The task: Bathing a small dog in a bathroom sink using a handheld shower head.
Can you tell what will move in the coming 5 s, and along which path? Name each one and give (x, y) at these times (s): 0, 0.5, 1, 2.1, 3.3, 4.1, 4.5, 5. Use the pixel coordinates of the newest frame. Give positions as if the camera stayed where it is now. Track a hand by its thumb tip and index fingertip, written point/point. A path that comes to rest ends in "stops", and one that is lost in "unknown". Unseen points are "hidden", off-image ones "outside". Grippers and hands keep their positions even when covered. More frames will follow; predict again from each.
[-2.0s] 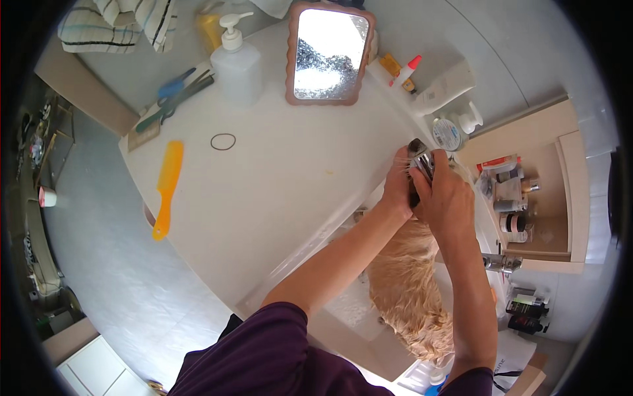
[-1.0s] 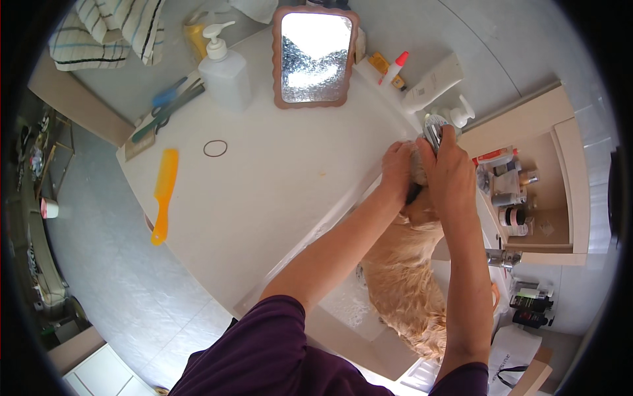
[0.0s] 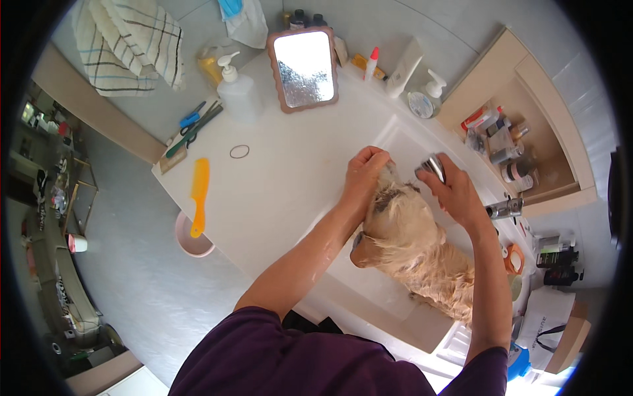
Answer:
chrome handheld shower head: (435, 168) (420, 155) (427, 226) (408, 302) (384, 241) (370, 248) (379, 280) (386, 297)
small wet cream-colored dog: (420, 252) (429, 259) (424, 275) (405, 278) (371, 256) (375, 266) (386, 251) (393, 258)
left hand: (387, 154)/(387, 158) (408, 168)/(404, 165) (372, 200)/(375, 205) (386, 291)/(394, 280) (350, 237)/(340, 209) (294, 238)/(316, 257) (303, 249)/(345, 259) (312, 238)/(348, 239)
right hand: (420, 174)/(432, 174) (405, 163)/(416, 164) (420, 237)/(429, 219) (403, 313)/(417, 289) (376, 252)/(385, 231) (359, 262)/(371, 238) (368, 294)/(379, 269) (380, 306)/(388, 284)

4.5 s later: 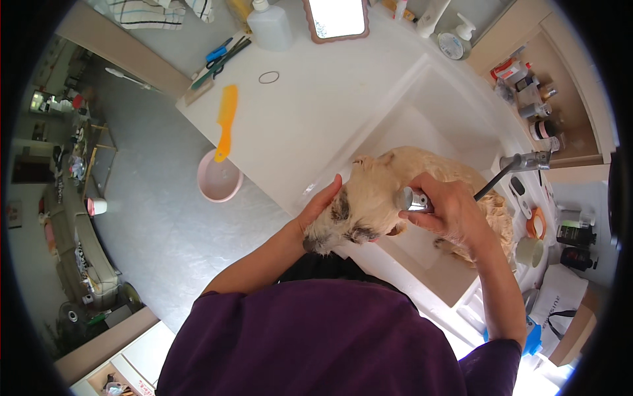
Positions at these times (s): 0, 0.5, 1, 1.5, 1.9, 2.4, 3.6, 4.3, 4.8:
chrome handheld shower head: (415, 201) (422, 221) (407, 215) (414, 206) (443, 168) (411, 125) (439, 164) (434, 197) (478, 185)
small wet cream-colored dog: (420, 178) (430, 182) (443, 186) (436, 180) (417, 192) (417, 190) (422, 190) (421, 199) (419, 207)
left hand: (335, 169)/(377, 185) (347, 153)/(383, 160) (363, 156)/(381, 155) (354, 149)/(379, 155) (360, 167)/(383, 169) (362, 142)/(386, 145) (368, 135)/(383, 147) (411, 188)/(406, 165) (435, 188)/(430, 165)
right hand: (404, 216)/(416, 190) (415, 230)/(425, 206) (404, 224)/(413, 203) (408, 213)/(420, 193) (427, 187)/(444, 160) (394, 141)/(413, 132) (425, 172)/(442, 164) (438, 199)/(443, 188) (436, 177)/(443, 172)

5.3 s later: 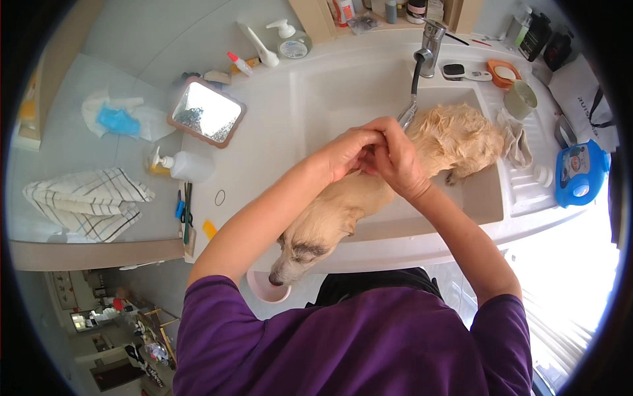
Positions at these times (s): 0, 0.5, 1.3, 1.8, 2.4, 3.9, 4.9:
chrome handheld shower head: (404, 120) (381, 117) (365, 122) (364, 121) (374, 126) (387, 131) (378, 104)
left hand: (385, 140)/(390, 137) (389, 126)/(376, 143) (367, 129)/(361, 151) (368, 127)/(360, 150) (375, 133)/(369, 156) (384, 137)/(385, 149) (376, 107)/(378, 114)
right hand: (378, 146)/(370, 131) (342, 181)/(344, 171) (367, 177)/(370, 163) (345, 184)/(349, 167) (332, 174)/(338, 157) (382, 188)/(399, 175) (397, 139)/(404, 130)

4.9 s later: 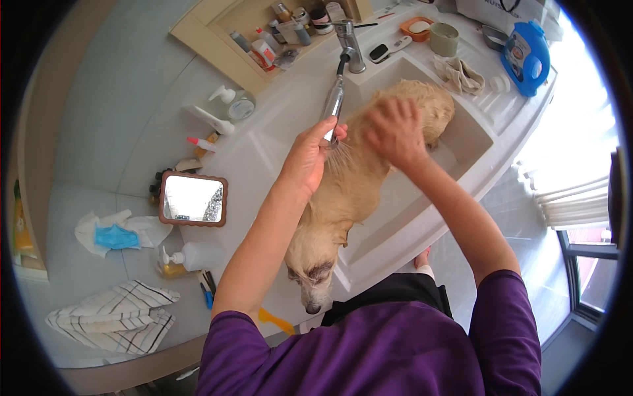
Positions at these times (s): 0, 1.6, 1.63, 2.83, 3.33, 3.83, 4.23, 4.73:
chrome handheld shower head: (331, 114) (348, 101) (347, 100) (376, 99) (376, 100) (371, 100) (367, 102) (371, 98)
left hand: (331, 117)/(336, 123) (347, 102)/(355, 112) (349, 101)/(357, 111) (387, 95)/(384, 108) (384, 98)/(381, 108) (380, 100)/(377, 108) (376, 102)/(373, 110) (376, 97)/(374, 107)
right hand: (365, 136)/(365, 125) (383, 117)/(383, 97) (378, 129)/(380, 108) (387, 156)/(395, 144) (399, 137)/(400, 131) (397, 132)/(410, 118) (390, 138)/(399, 119) (397, 129)/(401, 109)

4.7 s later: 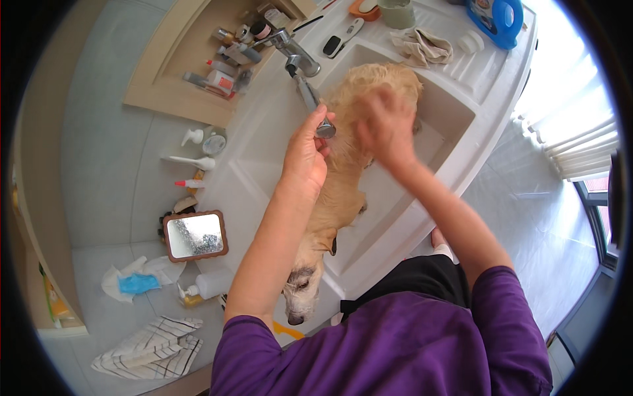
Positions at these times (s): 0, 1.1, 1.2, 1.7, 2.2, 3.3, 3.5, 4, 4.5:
chrome handheld shower head: (316, 109) (287, 107) (286, 105) (292, 111) (314, 98) (313, 91) (314, 93) (317, 86) (299, 99)
left hand: (319, 108)/(325, 116) (291, 108)/(301, 117) (287, 110)/(298, 118) (307, 121)/(305, 120) (351, 115)/(326, 116) (353, 108)/(343, 107) (352, 109)/(338, 105) (373, 112)/(359, 105) (329, 126)/(314, 126)
right hand: (359, 130)/(356, 109) (339, 115)/(328, 97) (329, 120)/(310, 104) (302, 102)/(288, 100) (310, 82)/(303, 87) (307, 77)/(301, 86) (309, 77)/(303, 87) (310, 77)/(305, 82) (301, 87)/(291, 88)

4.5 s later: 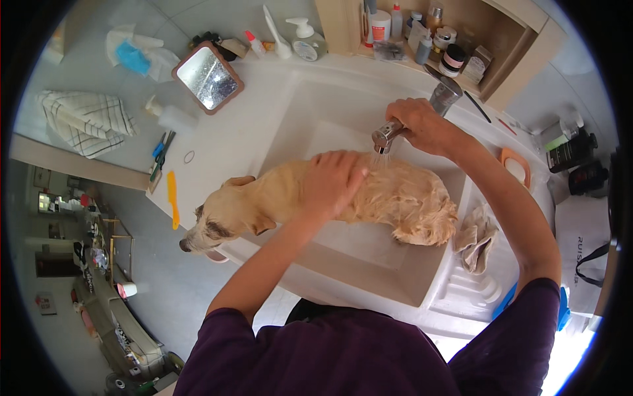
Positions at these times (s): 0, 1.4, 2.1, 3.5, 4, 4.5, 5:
chrome handheld shower head: (388, 134) (314, 129) (281, 141) (290, 208) (284, 198) (279, 195) (268, 190)
small wet cream-colored dog: (316, 190) (316, 190) (316, 190) (290, 189) (285, 181) (292, 203) (281, 208)
left hand: (368, 176)/(364, 159) (338, 156)/(328, 169) (324, 172)/(311, 172) (254, 213)/(248, 201) (267, 178)/(257, 169) (243, 183)/(255, 165) (235, 178)/(243, 164)
right hand: (402, 130)/(397, 121) (321, 138)/(329, 126) (289, 151)/(294, 135) (300, 211)/(285, 201) (297, 193)/(273, 187) (289, 191)/(267, 184) (280, 185)/(259, 178)

